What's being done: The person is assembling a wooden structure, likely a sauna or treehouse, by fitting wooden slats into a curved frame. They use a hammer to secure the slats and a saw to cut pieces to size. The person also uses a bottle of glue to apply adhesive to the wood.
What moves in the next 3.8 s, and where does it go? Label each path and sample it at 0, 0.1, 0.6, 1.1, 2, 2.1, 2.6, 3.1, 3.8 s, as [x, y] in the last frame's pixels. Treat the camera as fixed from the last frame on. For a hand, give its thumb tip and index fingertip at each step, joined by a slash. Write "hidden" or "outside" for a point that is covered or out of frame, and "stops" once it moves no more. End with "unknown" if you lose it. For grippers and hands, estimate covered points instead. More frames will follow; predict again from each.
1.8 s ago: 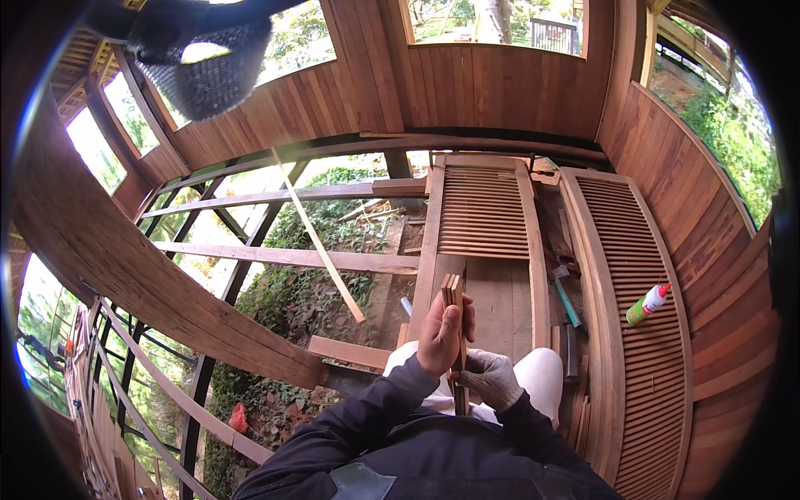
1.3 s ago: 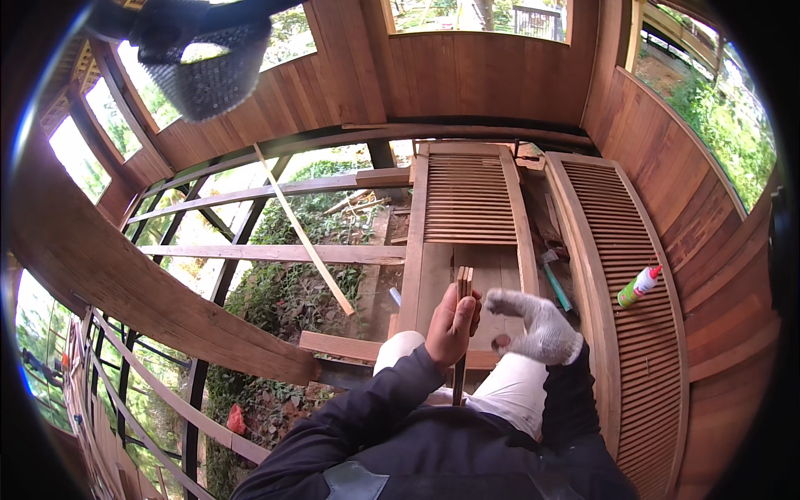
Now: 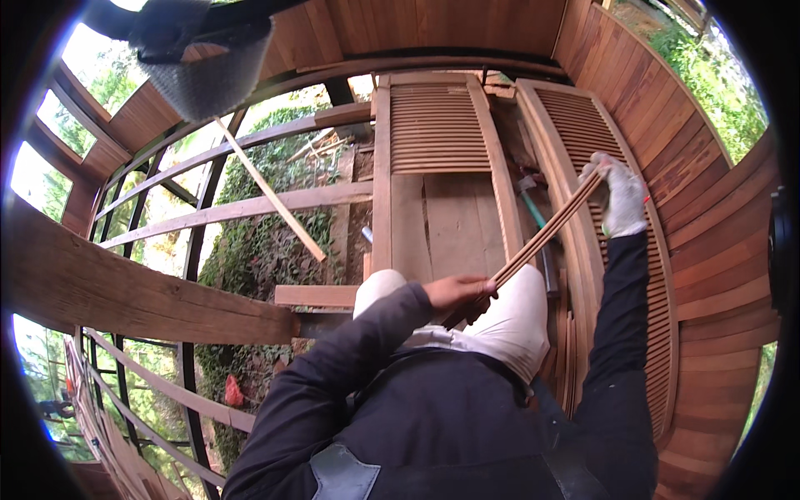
bundle of thin wooden slats: [531, 247] [537, 240] [540, 208] [543, 230] [553, 247] [553, 242] [540, 259] [416, 234] [390, 227]
left hand: [494, 285]/[496, 297] [494, 271]/[497, 292] [499, 273]/[493, 260] [536, 252]/[537, 243] [547, 273]/[547, 259] [546, 271]/[548, 258] [522, 277]/[517, 268] [437, 237]/[430, 233] [402, 225]/[397, 223]
right hand: [602, 162]/[593, 159] [611, 158]/[602, 158] [591, 141]/[586, 128] [544, 217]/[558, 197] [558, 238]/[580, 222] [557, 238]/[577, 222] [557, 251]/[562, 240] [512, 237]/[521, 225] [498, 257]/[511, 235]

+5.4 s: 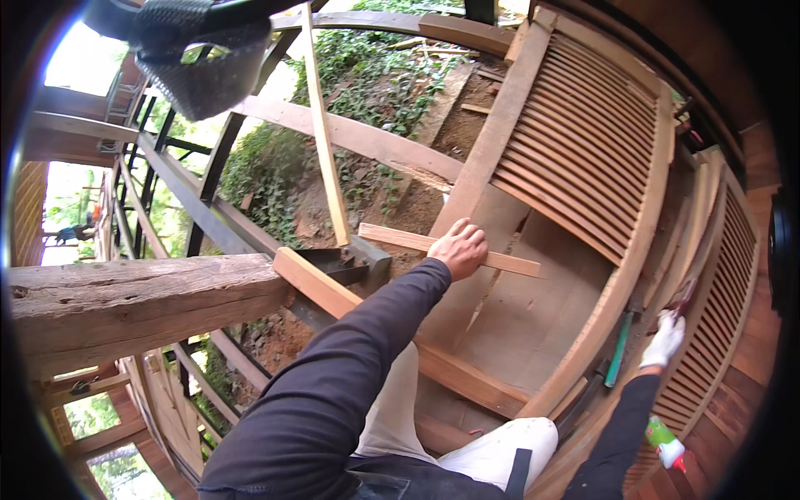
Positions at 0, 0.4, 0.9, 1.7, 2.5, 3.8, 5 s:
bundle of thin wooden slats: [450, 251] [406, 203] [402, 209] [395, 205] [389, 204] stops
hand saw with reddish-brown handle: [686, 282] [576, 295] [474, 239] [495, 246] [495, 243] [495, 250] [497, 250]
left hand: [479, 257]/[477, 249] [430, 200]/[423, 194] [417, 203]/[413, 200] [458, 187]/[438, 195] [457, 183]/[437, 192] stops
right hand: [670, 312]/[668, 309] [545, 392]/[562, 375] [482, 316]/[492, 316] [484, 318]/[488, 322] [474, 323]/[478, 323] [467, 333]/[475, 325] [473, 334]/[481, 330]

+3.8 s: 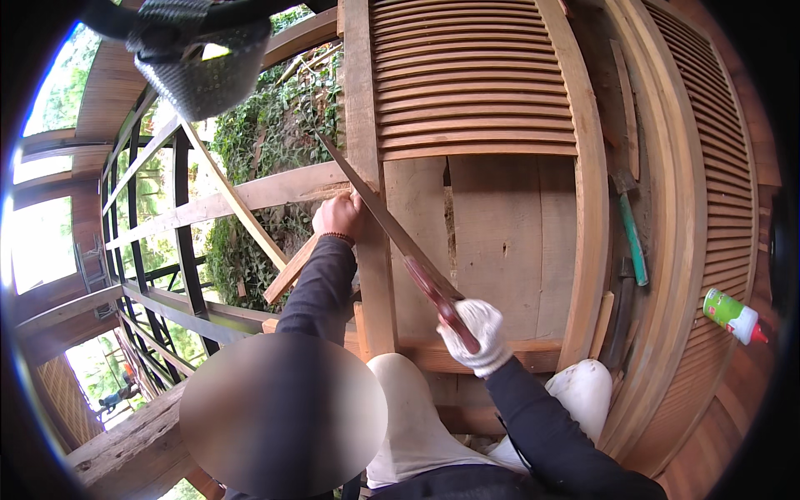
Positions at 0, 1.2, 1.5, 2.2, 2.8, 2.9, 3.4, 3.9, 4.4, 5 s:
hand saw with reddish-brown handle: [400, 241] [403, 238] [413, 246] [404, 233] [403, 230] [403, 228] [413, 242] [409, 242] [401, 225] [398, 222]
right hand: [442, 328]/[444, 317] [452, 323]/[457, 317] [453, 326]/[456, 318] [449, 315]/[455, 313] [451, 311]/[455, 306] [445, 309]/[449, 303] [451, 318]/[453, 311] [449, 314]/[453, 311] [446, 310]/[450, 306] [443, 307]/[446, 305]

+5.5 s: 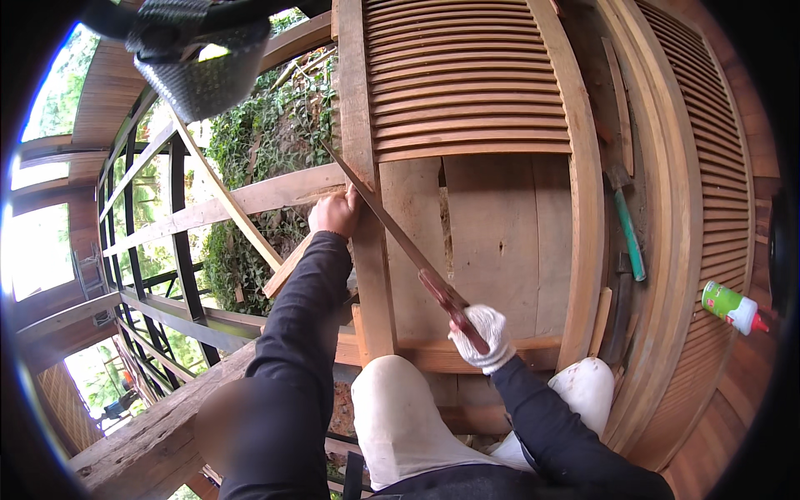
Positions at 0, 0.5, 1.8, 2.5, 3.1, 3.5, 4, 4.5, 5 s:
bundle of thin wooden slats: [309, 240] [311, 239] [311, 237] [317, 242] [312, 238] [327, 270] [465, 294] [505, 311] [511, 308]
hand saw with reddish-brown handle: [406, 247] [405, 242] [405, 242] [407, 230] [516, 235] [626, 196] [636, 211] stops
left hand: [354, 184]/[347, 202] [355, 184]/[348, 203] [354, 185]/[349, 199] [355, 179]/[350, 196] [356, 178]/[351, 198] [381, 200]/[371, 218] [422, 200]/[443, 210] [421, 230]/[389, 219] [378, 223]/[357, 225]
right hand: [446, 319]/[449, 314] [444, 320]/[450, 315] [446, 316]/[451, 315] [452, 311]/[455, 310] [533, 318]/[537, 319] [633, 275]/[637, 273] [533, 307]/[542, 277] [494, 327]/[506, 331] [510, 333]/[521, 332]

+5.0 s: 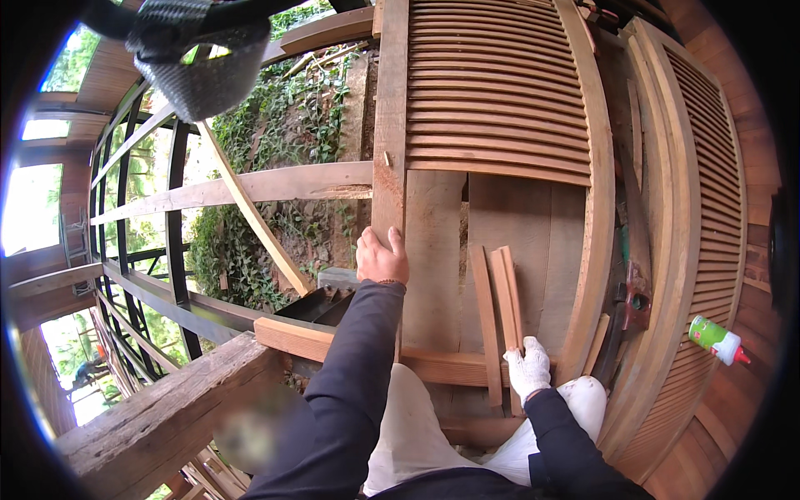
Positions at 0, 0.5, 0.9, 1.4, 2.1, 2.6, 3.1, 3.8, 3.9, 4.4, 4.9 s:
bundle of thin wooden slats: [510, 325] [502, 338] [501, 341] [507, 335] hidden hidden hidden hidden hidden hidden hidden
thin wooden slat: hidden hidden hidden hidden [533, 331] [520, 213] [504, 196] [500, 187] stops
right hand: [508, 349]/[517, 349] [493, 351]/[505, 356] [500, 339]/[502, 345] [508, 339]/[517, 342] [526, 336]/[529, 326] [526, 212]/[521, 207] [507, 193]/[501, 195] [523, 181]/[519, 183] stops

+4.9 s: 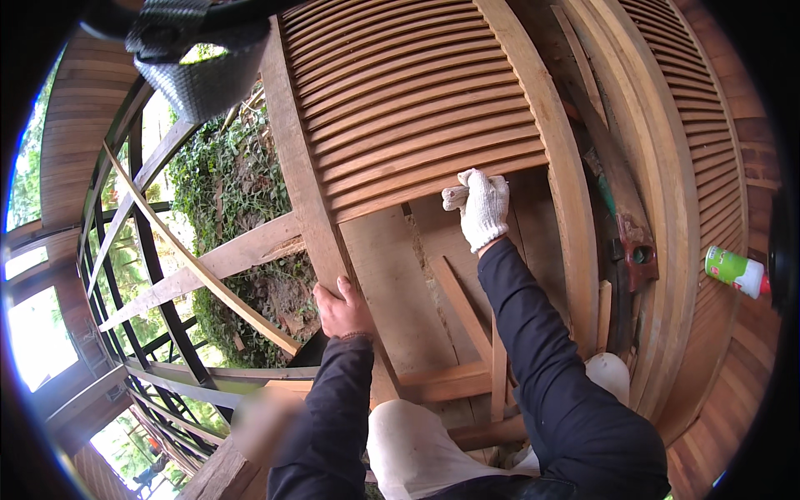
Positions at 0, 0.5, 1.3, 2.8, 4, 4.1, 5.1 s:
thin wooden slat: [444, 186] [449, 181] [444, 186] [440, 194] [452, 187] [447, 188] [433, 171]
right hand: [467, 170]/[464, 174] [475, 169]/[474, 175] [451, 173]/[447, 179] [522, 146]/[505, 146] [381, 201]/[379, 208] [381, 202]/[379, 209] [545, 329]/[549, 319]

